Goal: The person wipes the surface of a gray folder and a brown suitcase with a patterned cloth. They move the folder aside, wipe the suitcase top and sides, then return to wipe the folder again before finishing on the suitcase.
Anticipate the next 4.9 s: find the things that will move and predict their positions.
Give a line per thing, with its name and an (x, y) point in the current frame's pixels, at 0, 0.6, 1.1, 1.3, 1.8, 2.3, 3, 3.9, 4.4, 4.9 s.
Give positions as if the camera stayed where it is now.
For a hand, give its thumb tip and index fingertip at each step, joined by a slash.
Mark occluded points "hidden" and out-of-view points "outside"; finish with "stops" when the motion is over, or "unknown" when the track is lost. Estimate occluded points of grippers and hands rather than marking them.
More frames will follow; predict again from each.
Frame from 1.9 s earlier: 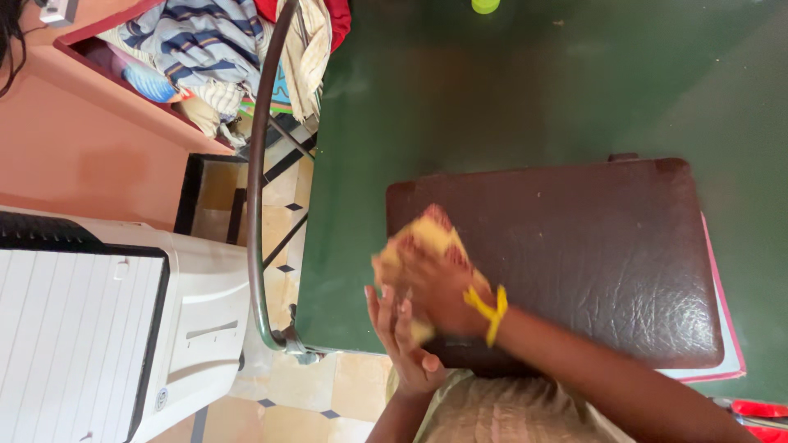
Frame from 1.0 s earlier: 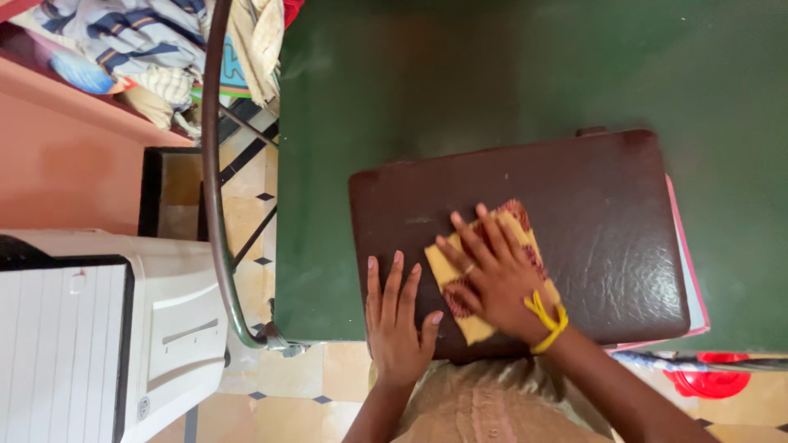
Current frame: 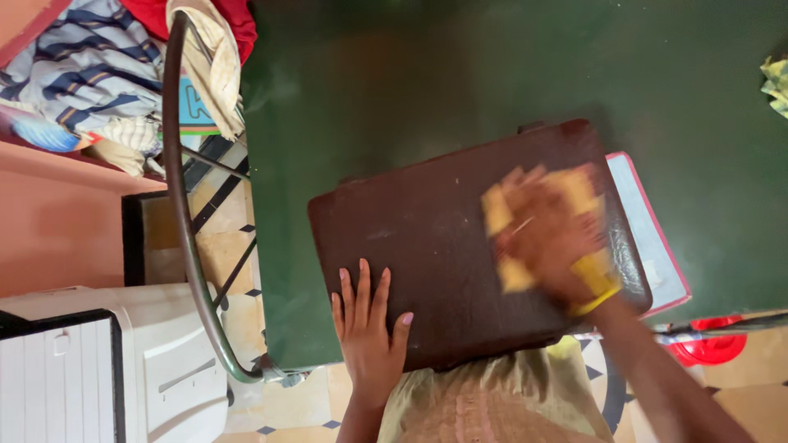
yellow cloth with red pattern: (544, 225) (605, 273) (485, 309) (534, 294) (508, 287) (352, 300) (320, 250) (333, 230) (425, 227) (508, 184)
brown suitcase: (474, 249) (474, 245) (476, 244) (472, 242) (466, 232) (454, 239) (436, 286) (435, 284) (449, 283) (446, 286)
left hand: (409, 308)/(385, 272) (418, 303)/(394, 269) (415, 304)/(392, 269) (413, 303)/(390, 269) (287, 315)/(297, 278) (270, 347)/(279, 326) (295, 315)/(293, 309) (314, 292)/(316, 280) (367, 276)/(360, 250) (443, 259)/(417, 212)
right hand: (508, 248)/(506, 230) (564, 286)/(577, 237) (451, 348)/(443, 312) (512, 344)/(496, 309) (507, 328)/(466, 315) (352, 368)/(337, 367) (311, 303)/(293, 286) (311, 258)/(298, 237) (394, 235)/(392, 195) (499, 184)/(500, 154)

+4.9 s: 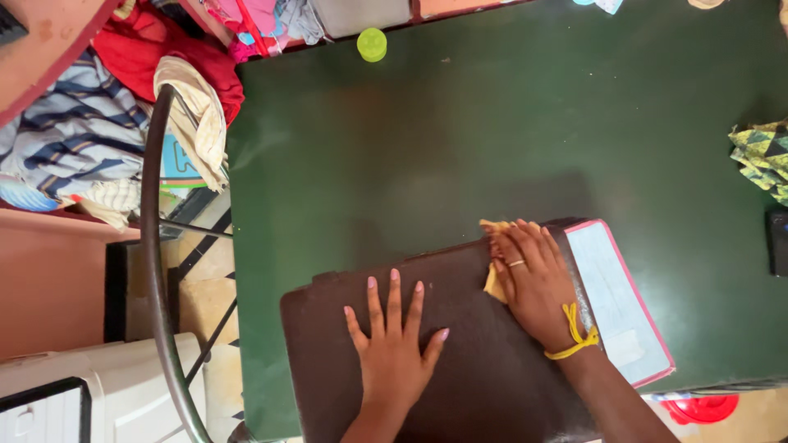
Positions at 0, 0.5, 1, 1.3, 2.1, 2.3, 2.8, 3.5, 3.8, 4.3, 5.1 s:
yellow cloth with red pattern: (505, 258) (517, 252) (561, 350) (528, 237) (489, 303) (483, 381) (392, 295) (565, 337) (411, 399) (606, 337) (613, 358)
brown suitcase: (449, 357) (433, 356) (429, 341) (433, 340) (461, 331) (459, 336) (460, 346) (451, 344) (460, 330) (466, 287) (461, 271)
left hand: (445, 330)/(418, 283) (499, 341)/(467, 292) (495, 332)/(465, 284) (493, 332)/(461, 283) (367, 347)/(345, 318) (319, 365)/(286, 342) (284, 388)/(304, 346) (299, 379)/(296, 342) (303, 378)/(306, 344) (441, 416)/(437, 412) (485, 417)/(478, 401)
right hand: (496, 258)/(496, 230) (505, 239)/(507, 218) (557, 355)/(569, 312) (522, 254)/(528, 215) (459, 342)/(453, 299) (469, 434)/(439, 404) (361, 333)/(346, 290) (534, 347)/(528, 307) outside/(370, 422) (578, 369)/(576, 365) (615, 363)/(624, 360)

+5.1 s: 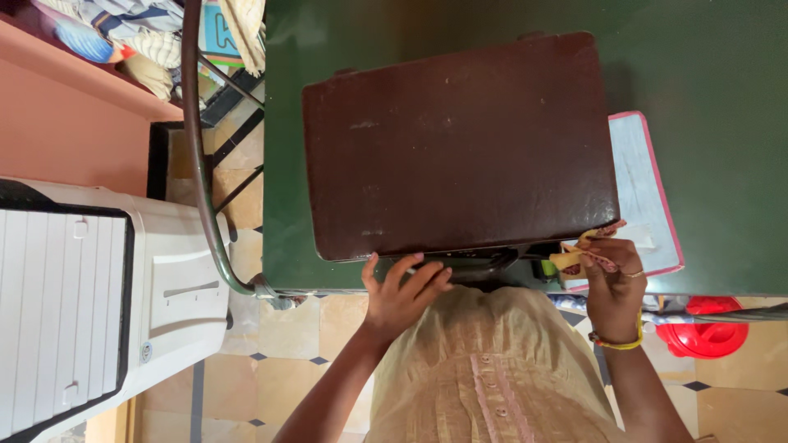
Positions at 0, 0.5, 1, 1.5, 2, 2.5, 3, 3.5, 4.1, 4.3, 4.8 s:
yellow cloth with red pattern: (585, 250) (509, 252) (472, 234) (507, 250) hidden hidden hidden (565, 281) (597, 197) (626, 192) (746, 229)
brown suitcase: (458, 148) (466, 144) (463, 148) (464, 142) (471, 143) (473, 153) (475, 136) (532, 193) (559, 141) (561, 135) (540, 170)
left hand: (451, 283)/(448, 265) (452, 261)/(439, 219) (419, 239)/(427, 205) (441, 241)/(433, 201) (457, 245)/(443, 196) (454, 241)/(443, 193) (439, 239)/(456, 234) (484, 271)/(443, 281) (498, 237)/(510, 116) (498, 223)/(497, 179) (500, 254)/(487, 183)
right hand: (585, 256)/(594, 252) (502, 265)/(490, 251) (446, 263)/(430, 250) (500, 269)/(493, 260) (504, 263)/(492, 247) (509, 253)/(484, 232) (505, 263)/(495, 252) (591, 280)/(583, 271) (660, 167)/(676, 104) (734, 183)/(699, 139) (619, 225)/(645, 198)

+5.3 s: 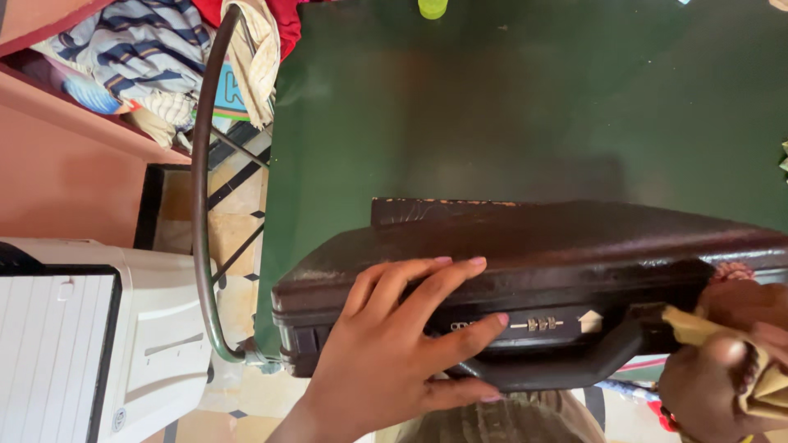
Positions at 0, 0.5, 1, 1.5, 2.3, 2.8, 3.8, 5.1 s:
yellow cloth with red pattern: (733, 332) (654, 300) (633, 290) (620, 288) (626, 284) (635, 324) (635, 339) (636, 241)
brown suitcase: (542, 283) (526, 269) (504, 264) (499, 265) (491, 264) (485, 273) (485, 270) (489, 250)
left hand: (500, 404)/(500, 314) (469, 332)/(501, 303) (474, 327)/(514, 297) (485, 330)/(500, 307) (470, 340)/(498, 306) (491, 331)/(495, 298) (483, 336)/(477, 277) (484, 293)/(493, 235)
right hand: (684, 322)/(699, 301) (587, 401)/(547, 323) (561, 392)/(545, 309) (560, 395)/(527, 324) (543, 384)/(533, 322) (563, 348)/(566, 335) (561, 338)/(558, 336) (519, 367)/(556, 305)

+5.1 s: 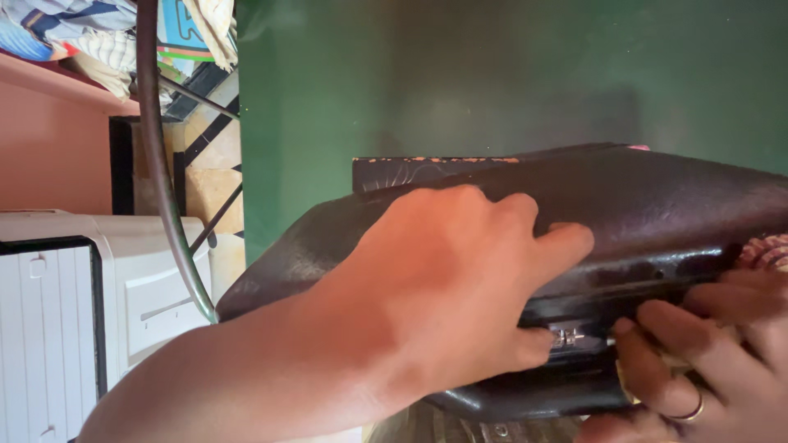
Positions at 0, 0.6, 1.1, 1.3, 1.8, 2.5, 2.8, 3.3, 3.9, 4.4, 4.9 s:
left hand: (537, 341)/(547, 259) (532, 340)/(548, 259) (527, 341)/(553, 255) (525, 340)/(569, 249) (532, 341)/(570, 254) (523, 350)/(581, 242) (529, 354)/(585, 245) (550, 355)/(567, 245) (549, 349)/(572, 248) (545, 351)/(570, 247) (542, 347)/(561, 251)
right hand: (575, 423)/(625, 343) (577, 418)/(630, 348) (578, 428)/(633, 354) (579, 418)/(637, 349) (571, 415)/(628, 343) (573, 419)/(635, 350) (573, 427)/(630, 350) (576, 421)/(635, 352) (574, 432)/(635, 358) (573, 423)/(637, 351) (572, 424)/(635, 347)

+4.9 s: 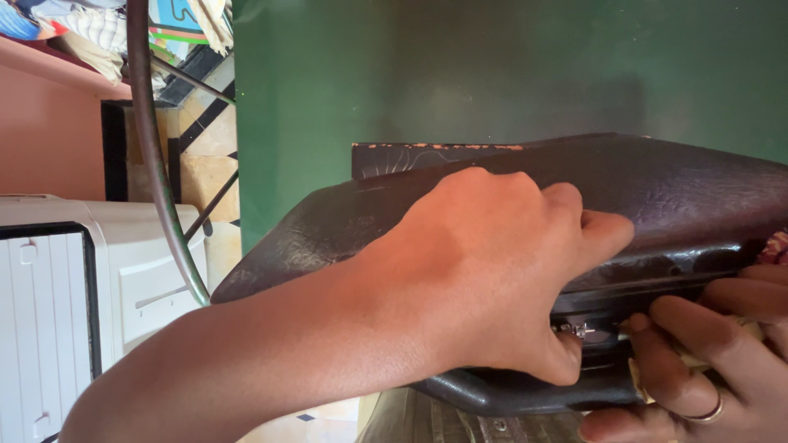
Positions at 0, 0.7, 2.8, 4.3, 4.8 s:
yellow cloth with red pattern: (772, 252) (694, 374) hidden (562, 430) (487, 402)
brown suitcase: (536, 262) (533, 266) (634, 338) (651, 321) (646, 299)
left hand: (556, 347)/(574, 248) (558, 346)/(572, 251) outside outside/(464, 439) (448, 417)/(443, 431)
right hand: (585, 425)/(648, 345) (595, 434)/(637, 366) (718, 371)/(758, 333) outside (500, 435)/(486, 431)

